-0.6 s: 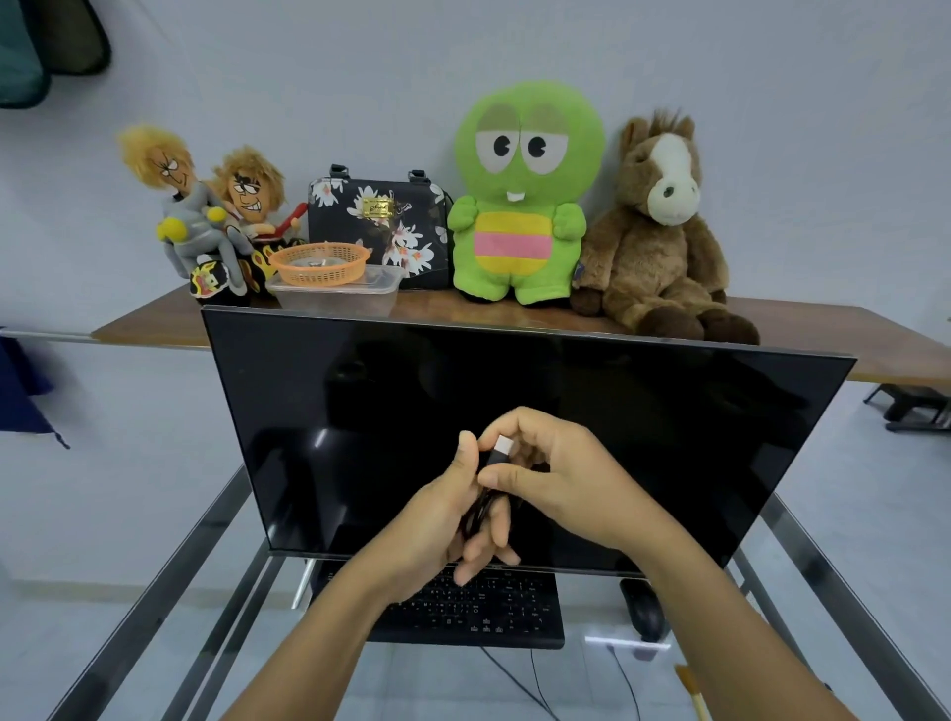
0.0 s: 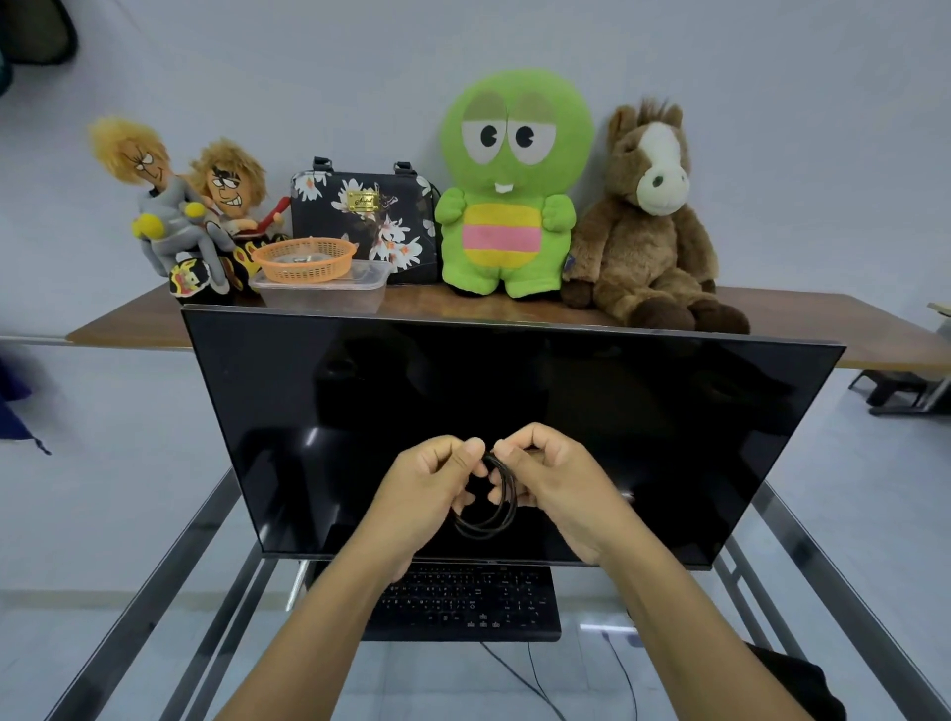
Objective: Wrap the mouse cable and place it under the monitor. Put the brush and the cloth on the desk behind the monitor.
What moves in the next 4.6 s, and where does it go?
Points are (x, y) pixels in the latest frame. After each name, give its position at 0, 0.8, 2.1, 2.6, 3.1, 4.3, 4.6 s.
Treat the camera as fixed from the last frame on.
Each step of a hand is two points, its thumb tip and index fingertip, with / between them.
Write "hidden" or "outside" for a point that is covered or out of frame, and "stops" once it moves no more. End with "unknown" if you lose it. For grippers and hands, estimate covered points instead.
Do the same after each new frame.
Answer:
coiled black cable: (486, 500) (498, 490) (584, 586) stops
small brush with yellow handle: (702, 695) (702, 695) (702, 695) (702, 695) (702, 695) (917, 567) (936, 338)
black cloth: (796, 687) (796, 687) (796, 687) (796, 687) (796, 687) outside outside
left hand: (480, 443)/(485, 479) (489, 458)/(509, 460) (588, 631)/(579, 590) (585, 630)/(564, 603) (671, 649)/(656, 650) (909, 533)/(897, 561) (926, 307)/(903, 327)
right hand: (496, 444)/(490, 462) (498, 479)/(486, 459) (594, 591)/(603, 596) (597, 593)/(593, 597) (720, 629)/(717, 620) outside outside

